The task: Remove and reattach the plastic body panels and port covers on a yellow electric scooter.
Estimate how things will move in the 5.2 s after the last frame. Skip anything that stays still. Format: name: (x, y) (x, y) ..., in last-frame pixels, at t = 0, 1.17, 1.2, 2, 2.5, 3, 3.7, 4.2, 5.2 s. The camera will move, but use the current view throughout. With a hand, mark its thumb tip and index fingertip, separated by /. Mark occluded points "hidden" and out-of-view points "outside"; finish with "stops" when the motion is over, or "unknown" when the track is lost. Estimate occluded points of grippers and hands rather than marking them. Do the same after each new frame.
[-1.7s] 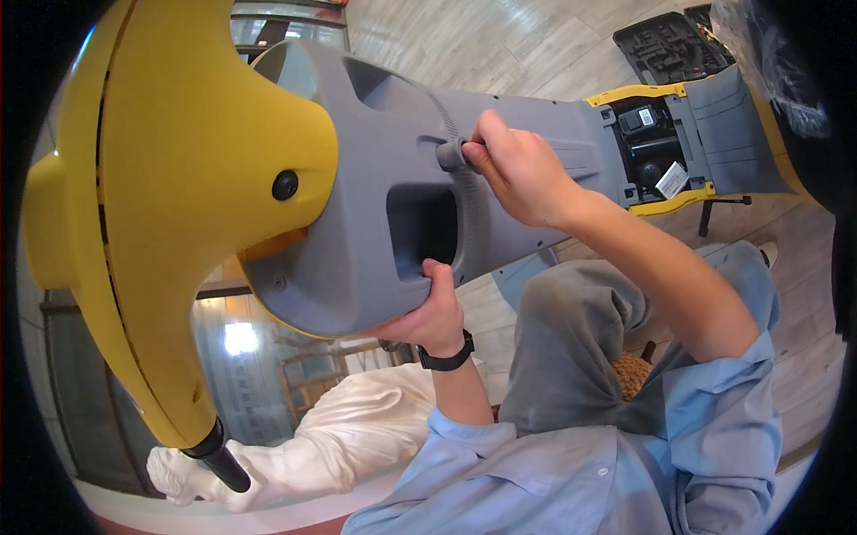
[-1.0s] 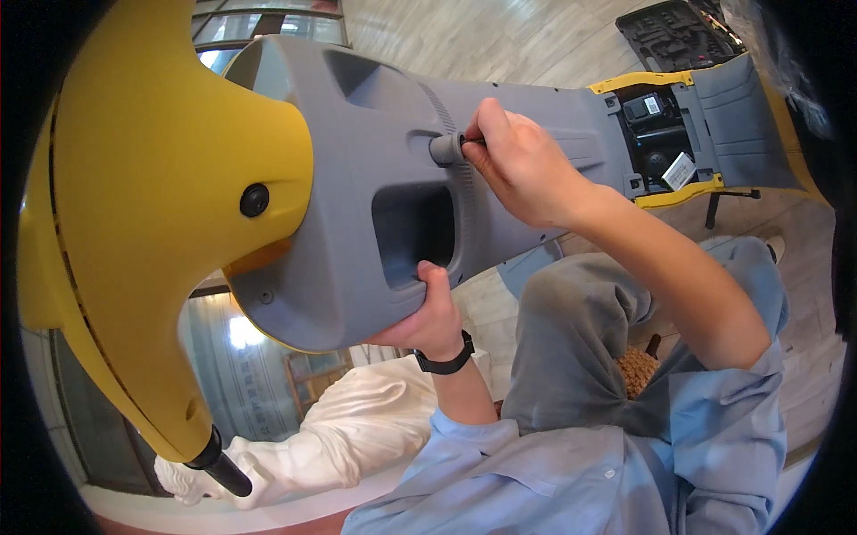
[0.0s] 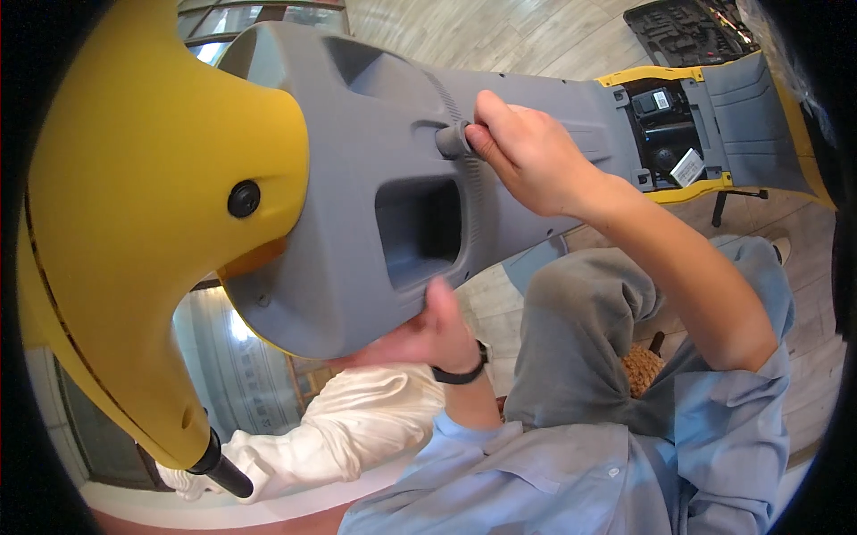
grey plastic bag hook: (454, 140) (457, 144) (459, 144) (459, 144) (464, 148) (457, 145) (439, 157) (426, 164) (417, 150)
left hand: (429, 297)/(344, 330) (466, 173)/(481, 144) (467, 170)/(482, 141) (463, 170)/(475, 148) (455, 192)/(476, 170) (446, 159)/(484, 149) (435, 164)/(443, 122) (451, 163)/(463, 121) (463, 184)/(476, 140)
right hand: (470, 138)/(489, 126) (488, 141)/(486, 130) (489, 141)/(487, 129) (490, 139)/(483, 129) (489, 139)/(481, 130) (490, 136)/(483, 125) (484, 147)/(480, 132) (478, 148)/(480, 133) (448, 169)/(460, 136)

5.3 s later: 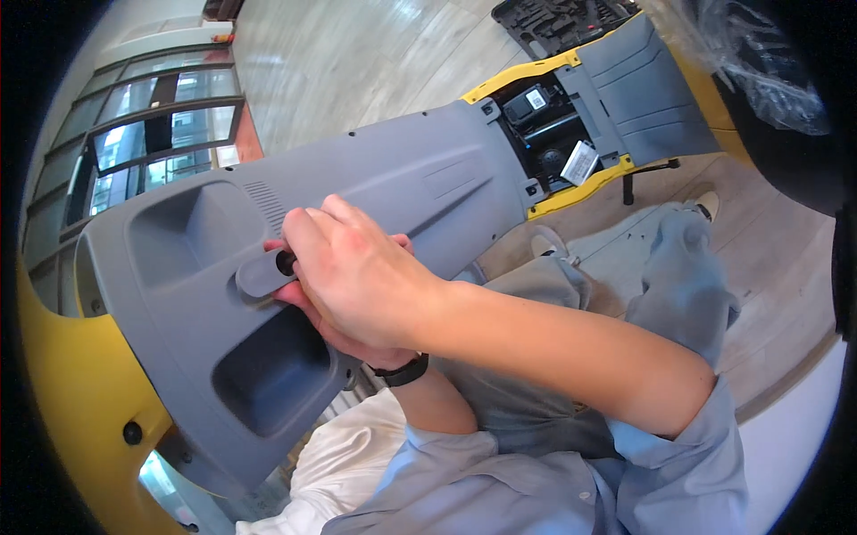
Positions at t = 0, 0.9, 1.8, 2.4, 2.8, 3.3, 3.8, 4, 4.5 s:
grey plastic bag hook: (265, 273) (324, 234) (327, 226) (339, 212) stops
left hand: (306, 292)/(302, 245) (310, 278)/(298, 225) (306, 276)/(290, 226) (311, 265)/(303, 224) (309, 270)/(299, 221) (312, 270)/(301, 222) (307, 268)/(298, 222) (312, 264)/(305, 217) (318, 259)/(316, 208)
right hand: (295, 289)/(295, 251) (326, 252)/(324, 240) (328, 236)/(335, 230) (323, 226)/(322, 221) (328, 237)/(319, 225) (322, 231)/(326, 225) (335, 239)/(308, 229) (328, 243)/(311, 232) (321, 239)/(326, 231)

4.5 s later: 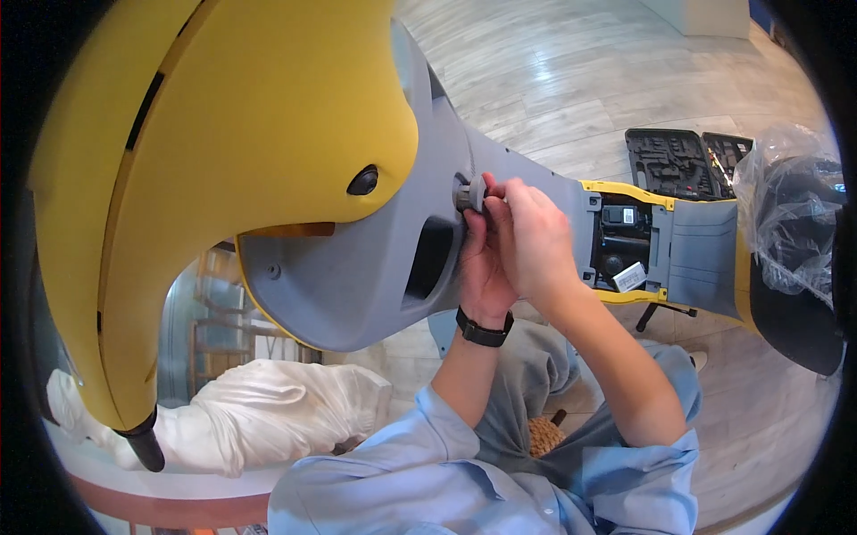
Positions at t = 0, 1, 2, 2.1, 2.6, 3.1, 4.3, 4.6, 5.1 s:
silver hex key: hidden hidden hidden hidden (605, 199) hidden hidden (575, 448) (542, 338)
dark screwdriver bit: hidden hidden hidden hidden hidden hidden hidden (546, 429) (477, 305)
right hand: (493, 201)/(499, 199) (490, 190)/(497, 200) (491, 197)/(496, 199) (490, 190)/(496, 198) (608, 197)/(604, 194) (770, 448)/(758, 446) (750, 482)/(760, 475) (568, 439)/(564, 438) (486, 308)/(518, 337)

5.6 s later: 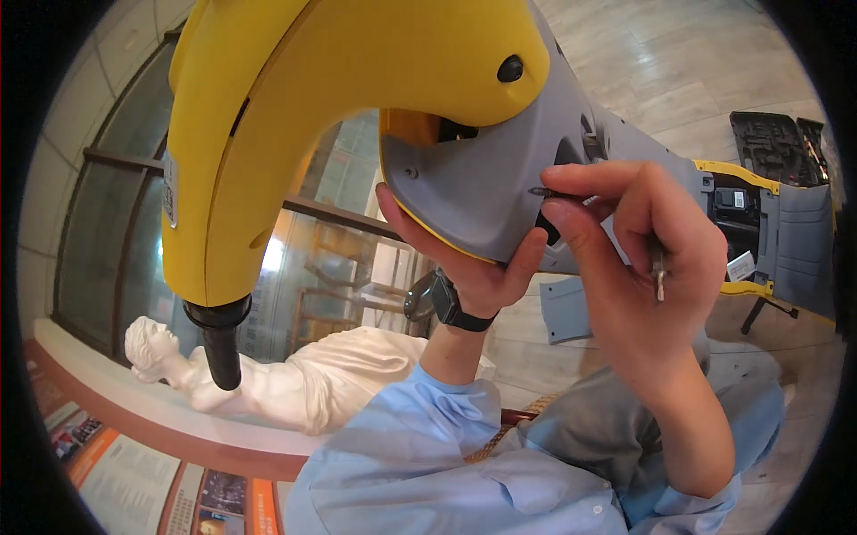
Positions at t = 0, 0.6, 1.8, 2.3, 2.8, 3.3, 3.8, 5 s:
silver hex key: (659, 270) hidden hidden (476, 179) (468, 170) (468, 183) hidden hidden
small black screw: hidden (757, 380) (695, 236) hidden hidden hidden (458, 175) hidden
left hand: (537, 235)/(377, 196) (446, 176)/(354, 135) (497, 235)/(377, 177) (400, 187)/(461, 176) (414, 170)/(448, 127) (414, 174)/(457, 131) (540, 214)/(434, 154) (557, 228)/(422, 158)
right hand: (570, 204)/(631, 245) (753, 387)/(757, 387) (726, 236)/(734, 238) (455, 183)/(462, 187) (455, 176)/(469, 185) (467, 181)/(474, 186) (504, 174)/(520, 156) (482, 180)/(478, 165)

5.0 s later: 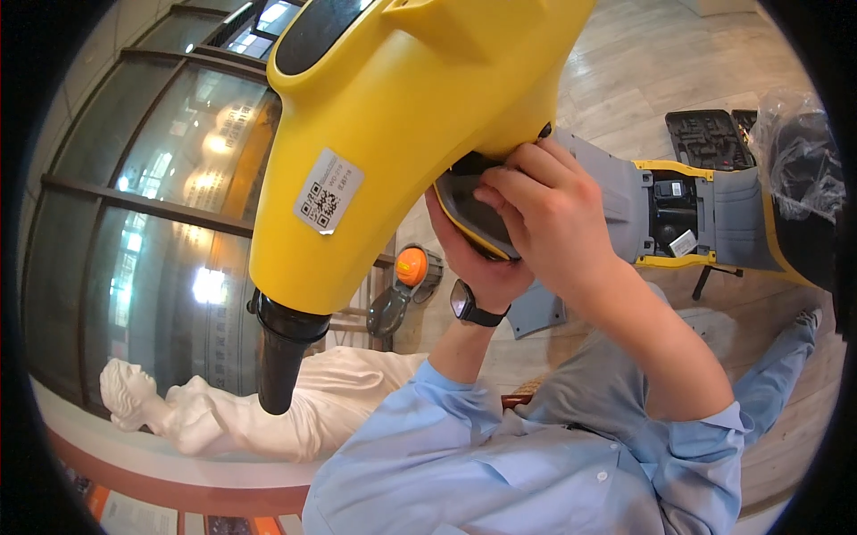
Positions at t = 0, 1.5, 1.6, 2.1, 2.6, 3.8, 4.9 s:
left hand: (547, 228)/(427, 177) (562, 236)/(426, 177) (564, 234)/(427, 175) (556, 221)/(431, 174) (568, 234)/(429, 173) (561, 226)/(430, 177) (546, 250)/(437, 169)
right hand: (494, 195)/(493, 184) (497, 187)/(498, 180) (497, 189)/(500, 182) (503, 213)/(497, 192) (494, 217)/(493, 202) (513, 210)/(491, 188) (502, 214)/(483, 187)

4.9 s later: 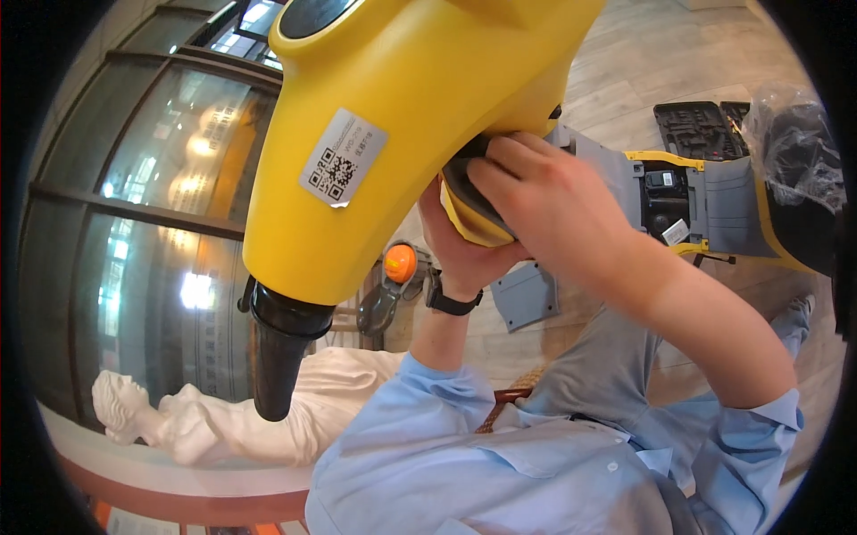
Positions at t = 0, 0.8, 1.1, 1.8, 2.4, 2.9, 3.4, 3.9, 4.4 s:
left hand: (548, 241)/(435, 159) (549, 242)/(436, 160) (536, 241)/(436, 137) (403, 166)/(453, 185) (432, 156)/(453, 186) (434, 162)/(459, 177) (517, 236)/(471, 169) (484, 232)/(462, 174) (418, 183)/(455, 179)
right hand: (505, 204)/(485, 176) (512, 196)/(495, 177) (509, 196)/(498, 179) (504, 201)/(494, 186) (513, 200)/(493, 173) (511, 200)/(510, 185) (516, 198)/(520, 184) (508, 200)/(508, 188) (503, 200)/(505, 187)

